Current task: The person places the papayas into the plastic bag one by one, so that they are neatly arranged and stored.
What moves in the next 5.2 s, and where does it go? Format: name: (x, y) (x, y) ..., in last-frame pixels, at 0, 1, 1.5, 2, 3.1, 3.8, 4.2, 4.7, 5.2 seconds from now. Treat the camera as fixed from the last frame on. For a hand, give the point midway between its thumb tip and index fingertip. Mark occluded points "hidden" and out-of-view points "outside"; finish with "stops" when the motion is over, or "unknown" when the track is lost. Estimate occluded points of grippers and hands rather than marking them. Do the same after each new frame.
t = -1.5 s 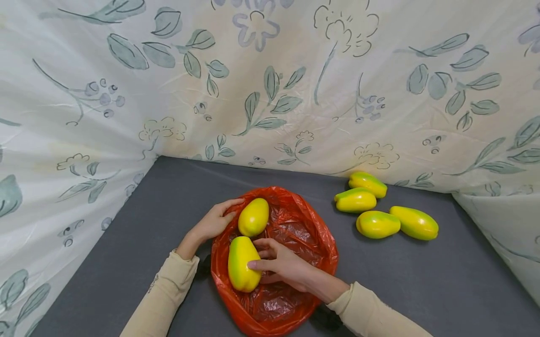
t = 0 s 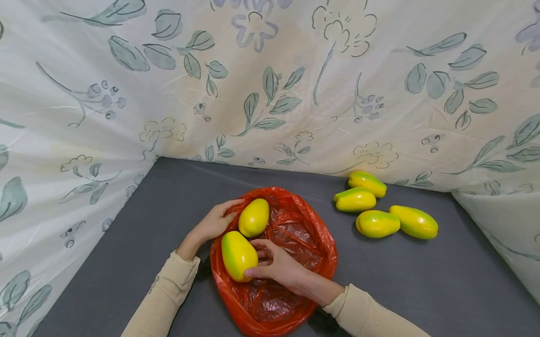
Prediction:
right hand: (249, 255) (297, 219) (323, 210) (341, 212) (378, 216) (402, 227) stops

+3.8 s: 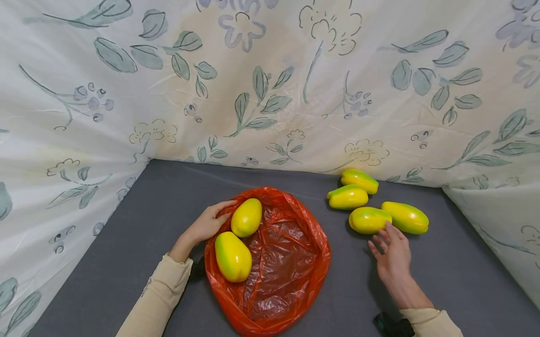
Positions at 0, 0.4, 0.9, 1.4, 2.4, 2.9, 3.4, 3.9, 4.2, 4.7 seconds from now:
yellow-green papaya: (370, 220) (370, 220) (370, 220) (370, 220) (369, 220) (369, 220) (367, 220) (367, 220) (368, 217) (354, 212)
right hand: (393, 223) (395, 222) (396, 221) (394, 220) (386, 213) (383, 213) (379, 212) (380, 214) (381, 210) (368, 204)

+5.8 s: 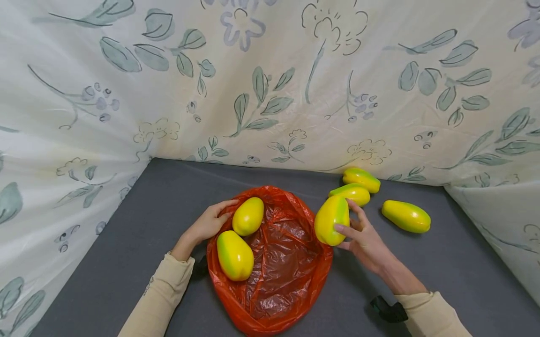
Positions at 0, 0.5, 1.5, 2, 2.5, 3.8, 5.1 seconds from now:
yellow-green papaya: (332, 221) (320, 228) (295, 258) (286, 271) (282, 282) (265, 301) (266, 298)
right hand: (342, 212) (329, 218) (298, 246) (288, 258) (281, 265) (271, 284) (280, 265)

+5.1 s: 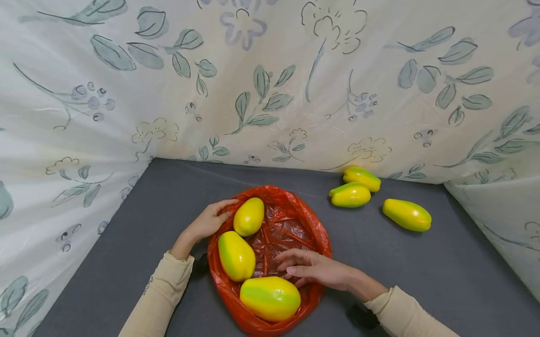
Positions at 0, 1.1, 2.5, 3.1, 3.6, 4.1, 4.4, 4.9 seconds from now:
right hand: (284, 265) (326, 229) (387, 214) (407, 219) (422, 224) (429, 227) (439, 226) (440, 216)

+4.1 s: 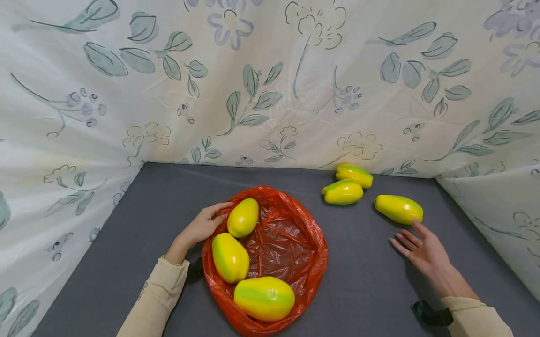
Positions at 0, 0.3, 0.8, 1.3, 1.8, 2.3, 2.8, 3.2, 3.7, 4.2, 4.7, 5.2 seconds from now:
yellow-green papaya: (399, 209) (399, 209) (399, 209) (399, 210) (399, 210) (397, 209) (398, 207) (401, 203) (383, 202) (367, 202) (349, 200) (332, 202)
right hand: (421, 222) (431, 220) (432, 211) (425, 206) (421, 203) (418, 201) (419, 202) (422, 199) (405, 197) (388, 196) (369, 197) (351, 196)

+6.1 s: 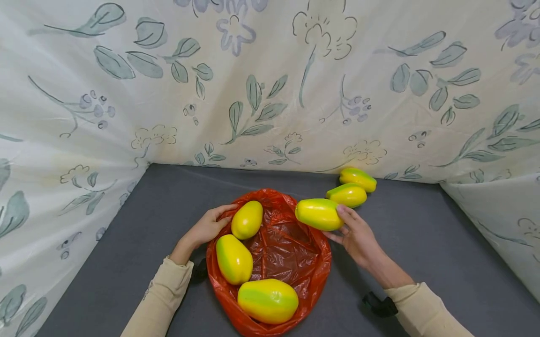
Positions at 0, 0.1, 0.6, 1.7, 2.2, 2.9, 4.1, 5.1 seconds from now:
yellow-green papaya: (320, 214) (316, 216) (308, 223) (296, 221) (293, 222) (289, 225) (278, 227) (278, 227)
right hand: (338, 207) (335, 209) (327, 213) (313, 212) (307, 213) (307, 219) (296, 227) (321, 214)

